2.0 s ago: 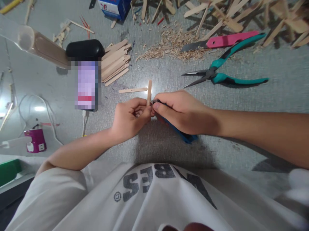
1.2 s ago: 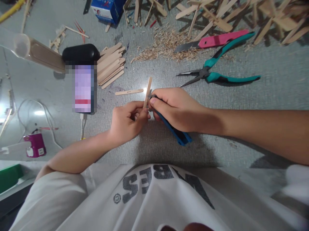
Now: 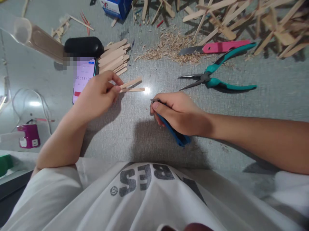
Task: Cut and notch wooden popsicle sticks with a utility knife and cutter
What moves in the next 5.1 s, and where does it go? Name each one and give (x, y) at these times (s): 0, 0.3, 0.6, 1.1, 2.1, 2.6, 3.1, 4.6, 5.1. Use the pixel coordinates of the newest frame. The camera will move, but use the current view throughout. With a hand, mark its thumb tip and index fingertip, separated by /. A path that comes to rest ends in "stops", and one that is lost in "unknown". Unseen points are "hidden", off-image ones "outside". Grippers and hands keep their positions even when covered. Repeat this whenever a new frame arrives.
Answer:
blue utility knife: (170, 126) (170, 127) (170, 127) (170, 128) (171, 127) (170, 127) (171, 127) (177, 116) (170, 127)
wooden popsicle stick: (128, 85) (131, 87) (132, 87) (134, 84) (134, 88) (134, 89) (132, 92) (147, 91) (141, 87)
slotted wooden popsicle stick: (132, 90) (132, 90) (132, 90) (132, 90) (133, 91) (134, 91) (131, 94) (168, 91) (154, 102)
left hand: (122, 90)/(121, 89) (124, 87)/(122, 90) (125, 87)/(123, 91) (126, 89)/(127, 86) (128, 91)/(130, 89) (126, 94)/(127, 89) (123, 91)/(124, 93) (153, 98)/(142, 101) (148, 95)/(138, 100)
right hand: (149, 105)/(156, 118) (150, 107)/(160, 121) (150, 108)/(160, 121) (149, 109)/(160, 122) (149, 111)/(158, 121) (148, 111)/(159, 121) (147, 110)/(158, 120) (161, 90)/(180, 94) (151, 107)/(170, 117)

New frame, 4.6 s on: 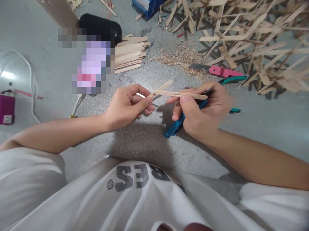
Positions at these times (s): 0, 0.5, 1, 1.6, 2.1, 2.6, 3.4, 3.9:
blue utility knife: (182, 119) (174, 129) (175, 132) (182, 136) (188, 135) (183, 133) (189, 107) (176, 112)
wooden popsicle stick: (157, 90) (154, 85) (154, 87) (152, 92) (154, 91) (153, 90) (156, 97) (151, 103)
slotted wooden popsicle stick: (180, 95) (163, 102) (162, 103) (162, 103) (166, 97) (166, 98) (158, 84) (158, 84)
left hand: (163, 99)/(149, 99) (160, 94)/(145, 98) (159, 95)/(144, 98) (148, 101)/(143, 103) (158, 92)/(146, 97) (153, 93)/(145, 98) (148, 96)/(147, 100) (143, 102)/(141, 110)
right hand: (174, 92)/(188, 101) (160, 106)/(174, 119) (157, 110)/(173, 120) (159, 111)/(177, 117) (167, 101)/(181, 109) (165, 101)/(180, 111) (173, 106)/(174, 93) (163, 108)/(157, 102)

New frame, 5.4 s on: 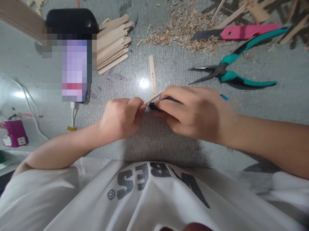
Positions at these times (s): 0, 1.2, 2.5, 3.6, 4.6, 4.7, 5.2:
blue utility knife: (182, 103) (181, 100) (180, 99) (182, 95) (180, 98) (180, 98) (178, 101)
wooden popsicle stick: (154, 98) (148, 97) (147, 93) (147, 96) (148, 95) (148, 94) (145, 95)
left hand: (141, 106)/(138, 112) (142, 105)/(138, 113) (141, 102)/(137, 109) (140, 99)/(133, 112) (141, 101)/(133, 112) (139, 102)/(134, 112) (134, 107)/(134, 114)
right hand: (160, 109)/(161, 109) (163, 107)/(160, 107) (157, 101)/(155, 99) (156, 104)/(154, 99) (156, 104)/(155, 100) (155, 105)/(154, 102) (154, 108)/(152, 102)

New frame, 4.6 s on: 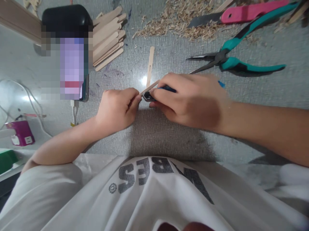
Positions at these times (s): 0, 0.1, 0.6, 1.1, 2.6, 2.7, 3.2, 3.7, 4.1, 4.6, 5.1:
blue utility knife: (179, 90) (178, 91) (177, 94) (176, 93) (182, 90) (183, 90) (182, 89) (182, 86) (186, 82) (186, 84) (187, 85)
left hand: (139, 97)/(132, 108) (138, 97)/(132, 108) (133, 103)/(133, 110) (134, 103)/(132, 110) (141, 102)/(134, 110) (142, 103)/(135, 111) (141, 100)/(134, 109) (142, 96)/(130, 109) (140, 90)/(126, 106) (140, 94)/(128, 108) (143, 96)/(127, 109)
right hand: (154, 98)/(154, 95) (153, 100)/(153, 96) (153, 102)/(151, 97) (152, 102)/(150, 96) (153, 99)/(154, 94) (151, 99)/(153, 94) (149, 98)/(154, 93) (148, 96)/(153, 89) (151, 97)/(157, 87) (150, 96)/(159, 89) (153, 96)/(160, 92)

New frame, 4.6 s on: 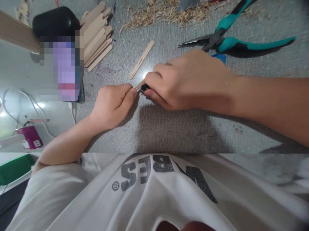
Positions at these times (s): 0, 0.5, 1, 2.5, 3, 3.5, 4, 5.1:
blue utility knife: (181, 74) (182, 75) (179, 76) (172, 85) (173, 88) (177, 77) (177, 76) (176, 88)
left hand: (134, 90)/(123, 106) (137, 92)/(122, 106) (135, 86)/(124, 108) (132, 88)/(122, 105) (135, 92)/(124, 109) (133, 88)/(121, 107) (135, 88)/(121, 107) (137, 98)/(123, 108)
right hand: (145, 91)/(155, 83) (148, 91)/(156, 86) (143, 90)/(147, 81) (148, 90)/(147, 80) (148, 94)/(144, 85) (145, 90)/(145, 83) (146, 94)/(153, 86) (148, 96)/(153, 91)

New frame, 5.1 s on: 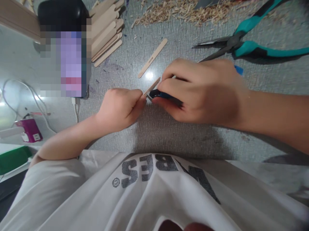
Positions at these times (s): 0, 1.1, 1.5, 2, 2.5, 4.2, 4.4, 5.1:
blue utility knife: (186, 90) (189, 79) (190, 78) (188, 82) (188, 82) hidden (189, 101) (186, 85)
wooden popsicle stick: (149, 90) (148, 88) (148, 87) (150, 84) (148, 83) (154, 98) (155, 90) (149, 91)
left hand: (144, 98)/(128, 108) (146, 90)/(128, 112) (148, 90)/(126, 112) (148, 87)/(130, 114) (142, 87)/(128, 112) (150, 106)/(134, 119) (151, 101)/(137, 119) (143, 97)/(128, 112)
right hand: (156, 97)/(160, 91) (154, 98)/(160, 86) (157, 99)/(162, 88) (155, 98)/(160, 87) (154, 95)/(156, 83) unknown

